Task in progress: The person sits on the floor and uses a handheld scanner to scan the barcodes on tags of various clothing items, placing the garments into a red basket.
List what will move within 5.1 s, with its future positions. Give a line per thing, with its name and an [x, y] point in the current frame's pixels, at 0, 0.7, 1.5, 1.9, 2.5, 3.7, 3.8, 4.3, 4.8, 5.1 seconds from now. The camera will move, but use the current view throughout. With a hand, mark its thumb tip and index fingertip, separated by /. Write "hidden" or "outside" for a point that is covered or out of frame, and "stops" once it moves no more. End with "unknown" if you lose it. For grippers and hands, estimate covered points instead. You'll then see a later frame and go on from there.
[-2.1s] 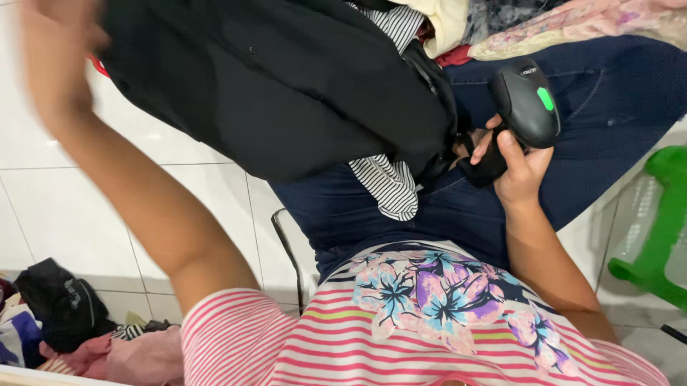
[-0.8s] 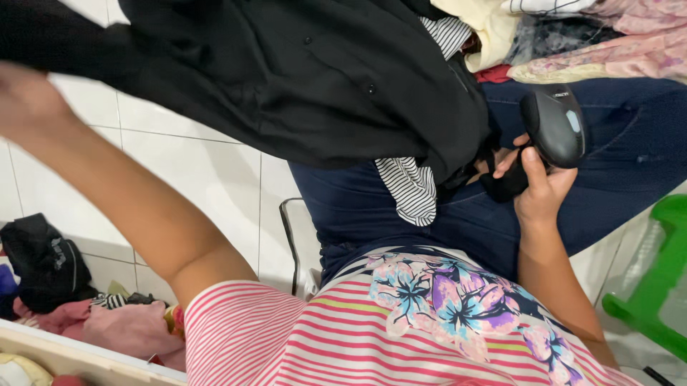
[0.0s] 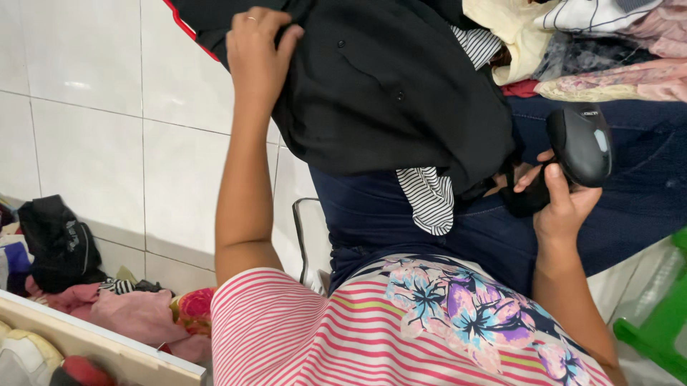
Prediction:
black buttoned garment: [370, 86] [372, 100] [377, 104] [380, 98] [386, 96] outside outside outside outside outside
left hand: [294, 33]/[280, 20] [339, 128]/[336, 96] [385, 71]/[383, 55] [430, 172]/[444, 163] [432, 178]/[467, 135] [414, 2]/outside outside outside [205, 40]/[222, 47] outside/[138, 2]

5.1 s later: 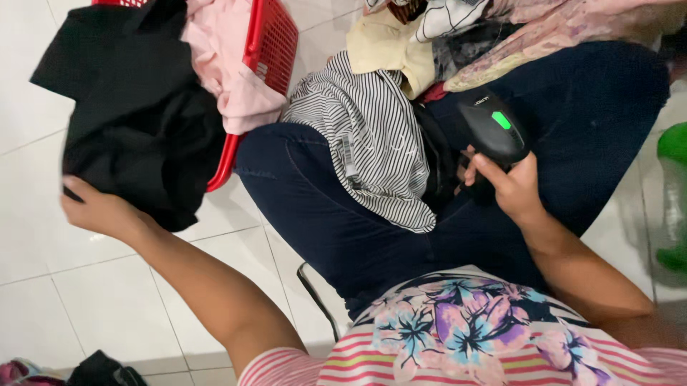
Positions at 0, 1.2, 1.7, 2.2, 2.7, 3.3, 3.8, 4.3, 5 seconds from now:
black handheld barcode scanner: [492, 131] [490, 132] [492, 130] [490, 131] [492, 126] [485, 128] [442, 159] [442, 164] [452, 158]
black buttoned garment: [134, 113] [172, 126] [168, 134] [161, 147] stops
black-and-white striped garment: [365, 139] [365, 139] [365, 139] [366, 135] [209, 95] [359, 96] [354, 111] stops
left hand: [77, 177]/[86, 179] [153, 173]/[146, 182] unknown
right hand: [475, 162]/[470, 161] [474, 159]/[471, 154] [476, 159]/[473, 153] [474, 160]/[467, 155] [479, 157]/[471, 153] [471, 159]/[466, 156] [446, 187]/[452, 166] [440, 198]/[446, 168] [444, 195]/[453, 174]

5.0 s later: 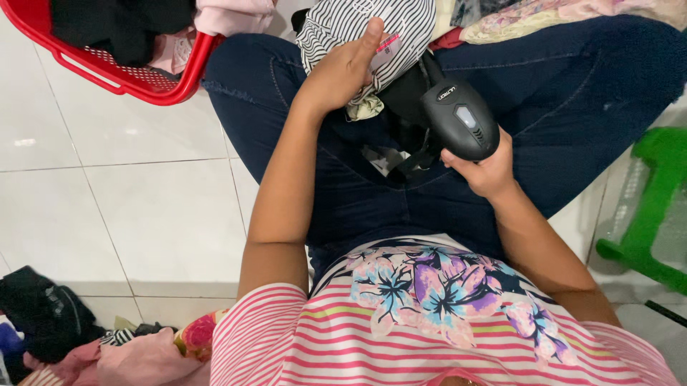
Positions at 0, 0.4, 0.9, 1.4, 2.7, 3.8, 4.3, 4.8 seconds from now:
black handheld barcode scanner: [459, 119] [461, 117] [477, 100] [479, 98] [481, 100] [484, 105] [478, 128] [476, 114]
black-and-white striped garment: [370, 34] [372, 33] [309, 98] [318, 75] outside stops
gray pinstriped shirt: hidden hidden hidden hidden hidden outside [406, 72] [403, 76]
blue floral garment: hidden hidden hidden hidden hidden hidden [351, 178] [344, 202]
white grid-patterned garment: hidden hidden hidden hidden outside outside [352, 212] [353, 227]
left hand: [376, 33]/[390, 62] [376, 33]/[377, 67] [90, 351]/[81, 351] [306, 106]/[257, 54] outside outside [369, 236]/[364, 207] outside
right hand: [442, 158]/[456, 137] [442, 156]/[454, 142] [459, 135]/[458, 136] [459, 132]/[457, 131] [461, 135]/[458, 132] [463, 138]/[460, 136] [487, 155]/[459, 129] [483, 145]/[451, 124]

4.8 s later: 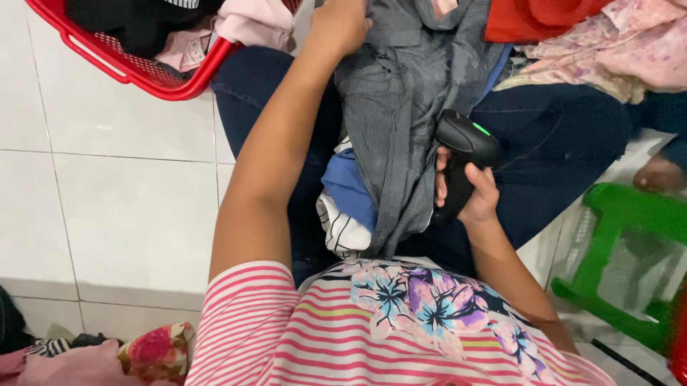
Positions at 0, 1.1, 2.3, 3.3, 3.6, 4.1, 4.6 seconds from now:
black handheld barcode scanner: [465, 148] [471, 145] [467, 143] [441, 145] [434, 182] [479, 177] [489, 174]
gray pinstriped shirt: [403, 107] [394, 118] [370, 102] [382, 120] [386, 114] [386, 127] [388, 126]
left hand: [383, 25]/[368, 2] [343, 20]/[338, 14] [378, 167]/[369, 113] [410, 112]/[403, 111] [398, 90]/[389, 88] [392, 104]/[387, 99] [394, 106]/[392, 99]
right hand: [469, 175]/[442, 154] [480, 161]/[451, 151] [473, 161]/[444, 155] [440, 170]/[433, 160] [422, 208]/[437, 180] [460, 213]/[465, 197] [469, 208]/[467, 207]

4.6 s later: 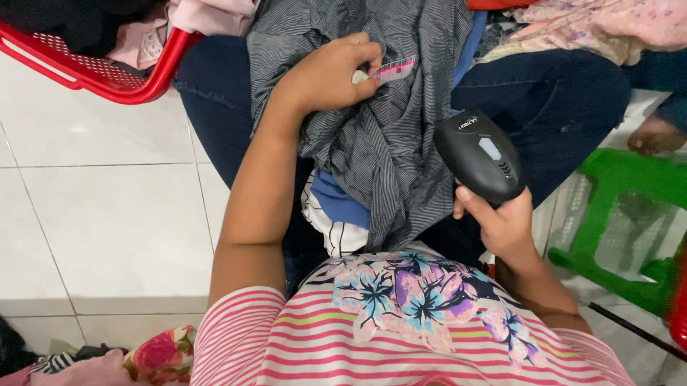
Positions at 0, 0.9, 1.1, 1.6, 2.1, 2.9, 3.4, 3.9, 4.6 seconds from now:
black handheld barcode scanner: [480, 157] [481, 127] [480, 126] [484, 125] [492, 127] [490, 128] stops
gray pinstriped shirt: [370, 113] [307, 82] [285, 98] [314, 70] [217, 99] [210, 66] [100, 39] outside outside
left hand: [374, 90]/[372, 83] outside [262, 92]/outside [279, 65]/[263, 65] outside [265, 94]/[249, 54] [103, 79]/[28, 61] outside outside
right hand: [461, 195]/[459, 193] [478, 147]/[464, 141] [475, 149]/[461, 138] [479, 148]/[465, 137] [485, 154]/[471, 142] [484, 152]/[470, 135] [482, 149]/[467, 132] stops

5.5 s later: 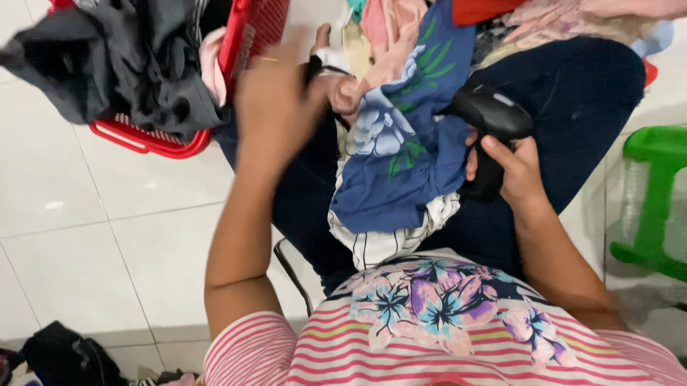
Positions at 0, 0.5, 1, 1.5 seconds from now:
blue floral garment: [403, 145] [300, 70] [350, 109] [298, 165]
left hand: [309, 83]/[277, 54] [255, 74]/[236, 45] [342, 193]/[373, 168] [157, 218]/[180, 209]
right hand: [483, 149]/[471, 143] [493, 145]/[478, 133] stops

